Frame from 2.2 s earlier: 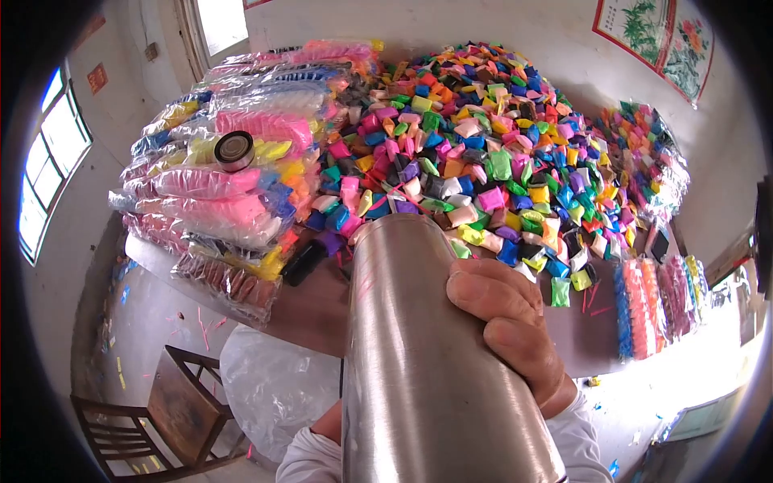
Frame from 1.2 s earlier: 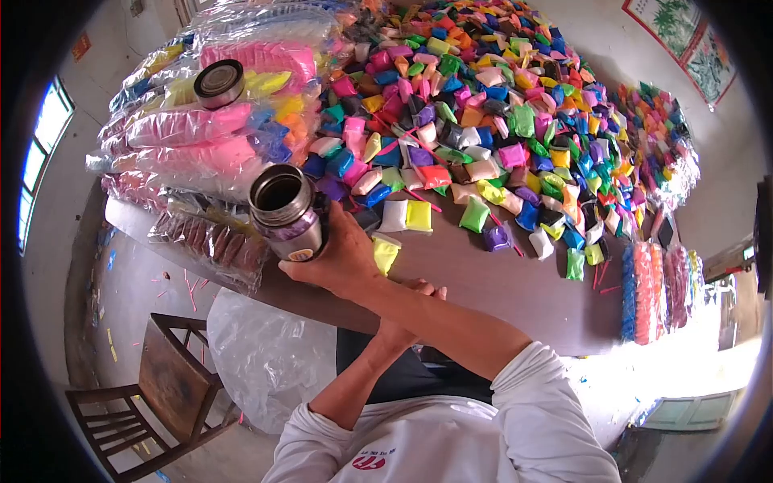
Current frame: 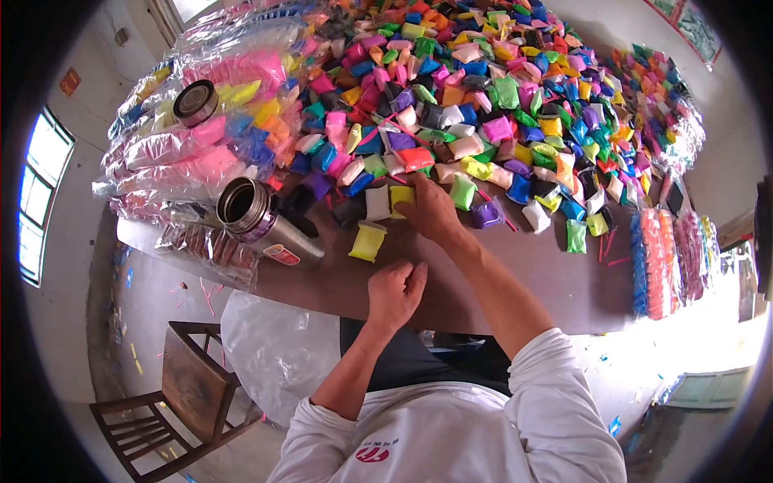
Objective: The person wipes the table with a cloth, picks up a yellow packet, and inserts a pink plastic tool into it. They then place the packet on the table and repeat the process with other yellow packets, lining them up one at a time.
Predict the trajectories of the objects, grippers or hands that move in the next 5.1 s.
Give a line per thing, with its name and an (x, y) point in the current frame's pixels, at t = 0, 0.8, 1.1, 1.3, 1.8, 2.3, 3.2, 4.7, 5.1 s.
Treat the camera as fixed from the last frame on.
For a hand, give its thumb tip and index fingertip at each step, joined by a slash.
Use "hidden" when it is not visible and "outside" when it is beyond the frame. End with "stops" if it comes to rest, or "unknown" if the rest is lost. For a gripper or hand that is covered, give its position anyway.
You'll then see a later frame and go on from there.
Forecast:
yellow clay packet: (402, 200) (442, 262) (437, 263) (438, 270) (403, 243) stops
yellow clay packet: (477, 168) (477, 168) (477, 168) (477, 168) (477, 168) (477, 168) (477, 168) (438, 284) (453, 286)
left hand: (423, 266)/(412, 279) (428, 266)/(417, 279) (426, 267)/(417, 279) (423, 264)/(418, 279) (429, 272)/(412, 287) (434, 279)/(419, 290) (435, 282)/(421, 289) (441, 289)/(444, 287) (456, 290)/(452, 292)
right hand: (399, 205)/(412, 179) (442, 261)/(435, 256) (436, 263)/(427, 258) (434, 269)/(426, 263) (419, 252)/(405, 228) (411, 263)/(402, 232) (400, 252)/(401, 233) (453, 302)/(464, 275) (477, 290)/(463, 288)

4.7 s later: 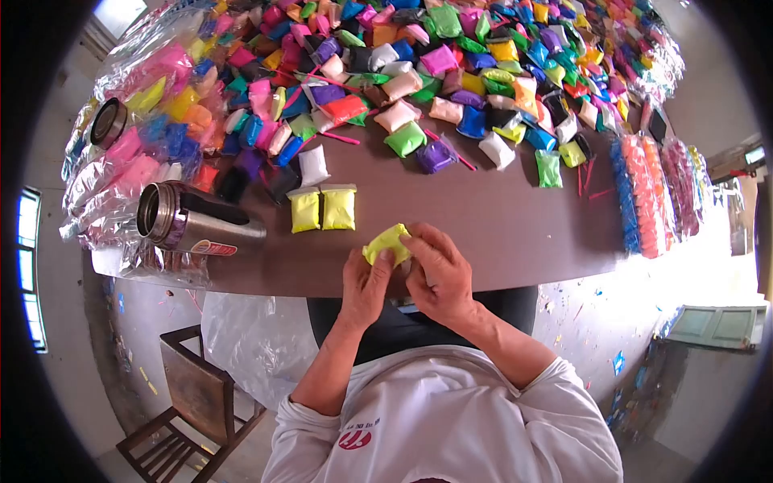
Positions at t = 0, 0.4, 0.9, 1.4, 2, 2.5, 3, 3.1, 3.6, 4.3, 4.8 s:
yellow clay packet: (388, 245) (406, 245) (427, 250) (428, 255) (420, 271) (422, 266) (420, 268) (426, 272) (424, 266) (425, 267) (437, 271)
left hand: (385, 252)/(393, 248) (405, 251)/(405, 252) (436, 256)/(430, 251) (432, 259)/(430, 259) (440, 271)/(437, 267) (428, 259)/(428, 261) (423, 266)/(428, 270) (433, 268)/(433, 268) (427, 259)/(432, 266) (432, 266)/(431, 270) (453, 274)/(445, 269)
right hand: (402, 266)/(407, 233) (427, 248)/(414, 247) (460, 239)/(442, 248) (457, 234)/(446, 235) (443, 263)/(439, 253) (456, 235)/(439, 245) (451, 261)/(440, 245) (454, 257)/(446, 245) (488, 261)/(486, 257) (460, 265)/(455, 258) (461, 272)/(446, 268)

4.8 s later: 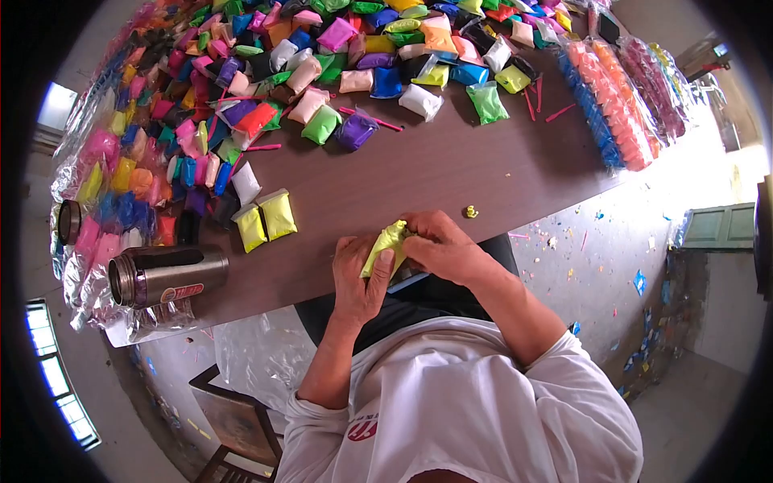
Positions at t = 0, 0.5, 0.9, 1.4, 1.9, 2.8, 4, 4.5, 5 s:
left hand: (390, 251)/(389, 246) (366, 247)/(378, 246) (363, 248)/(378, 252) (373, 254)/(383, 250) (370, 258)/(382, 254) (390, 254)/(385, 250) (374, 249)/(380, 254) stops
right hand: (404, 245)/(389, 244) (406, 248)/(400, 245) (534, 209)/(527, 196) (399, 243)/(394, 235) (407, 239)/(396, 228) (393, 244)/(394, 217) (398, 226)/(393, 217) (399, 215)/(391, 222) (410, 183)/(404, 201)

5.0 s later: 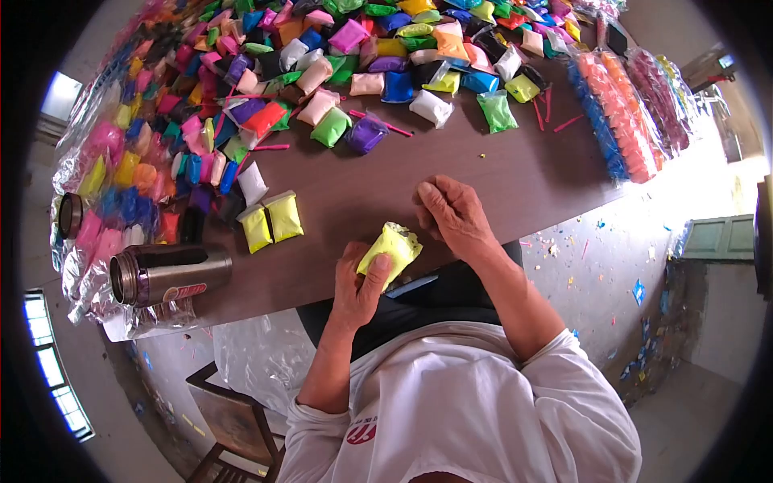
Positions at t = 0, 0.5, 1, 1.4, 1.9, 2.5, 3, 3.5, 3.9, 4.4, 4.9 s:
yellow clay packet: (390, 252) (390, 250) (391, 250) (388, 255) (392, 253) (387, 254) (395, 255) (404, 243) (385, 246) (392, 250) (392, 254)
left hand: (384, 255)/(388, 262) (393, 254)/(389, 262) (384, 254)/(390, 259) (392, 260)/(390, 266) (404, 254)/(396, 259) (387, 258)/(391, 256) (405, 260)/(400, 262) (376, 262)/(397, 256) (375, 248)/(389, 249) stops
right hand: (420, 190)/(414, 207) (409, 226)/(399, 218) (448, 226)/(431, 220) (413, 243)/(408, 237) (419, 237)/(412, 226) (552, 209)/(538, 220) (453, 252)/(455, 226) (433, 245)/(422, 235) (423, 241)/(406, 219) (410, 243)/(400, 235) (431, 227)/(442, 227)

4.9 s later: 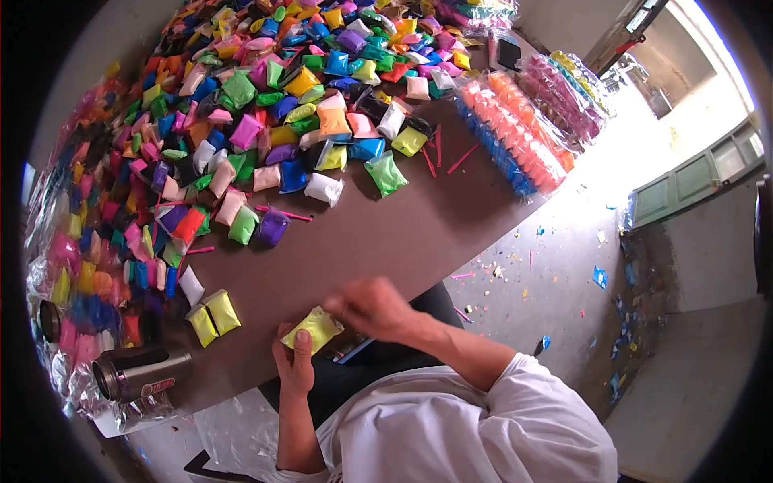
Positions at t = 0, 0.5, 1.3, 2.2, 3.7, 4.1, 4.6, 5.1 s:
yellow clay packet: (313, 331) (309, 331) (303, 330) (294, 331) (299, 331) (296, 326) stops
pink plastic tool: (438, 145) (438, 137) (414, 237) (342, 292) (350, 299) (342, 292) (340, 301) (339, 310)
left hand: (300, 332)/(306, 330) (293, 331)/(304, 329) (288, 329)/(306, 329) (272, 334)/(303, 328) (281, 330)/(307, 329) (278, 326)/(307, 323) stops
right hand: (337, 302)/(348, 299) (442, 141)/(448, 139) (422, 233)/(394, 222) (336, 281)/(333, 296) (331, 313)/(330, 311) (319, 302)/(316, 303) (316, 308)/(314, 306) (312, 308)/(312, 300)

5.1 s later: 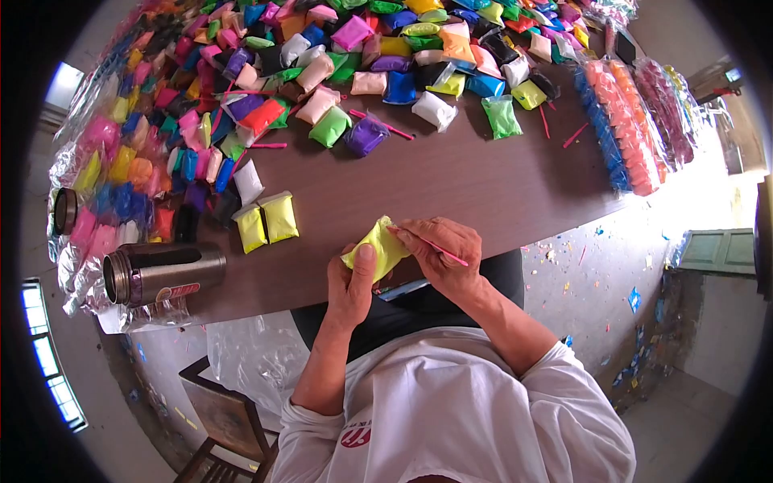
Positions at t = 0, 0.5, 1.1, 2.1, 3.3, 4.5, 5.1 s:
yellow clay packet: (378, 250) (422, 289) (414, 298) (408, 287) stops
pink plastic tool: (430, 245) (479, 277) (458, 285) (460, 274) (463, 260) (457, 283) (455, 274)
left hand: (362, 244)/(387, 254) (410, 284)/(428, 292) (407, 290)/(432, 291) (405, 282)/(426, 280) (407, 280)/(430, 285) stops
right hand: (401, 234)/(405, 226) (457, 273)/(450, 266) (440, 282)/(435, 276) (443, 274)/(441, 267) (446, 264)/(446, 260) (437, 277)/(441, 272) (433, 268)/(440, 267)

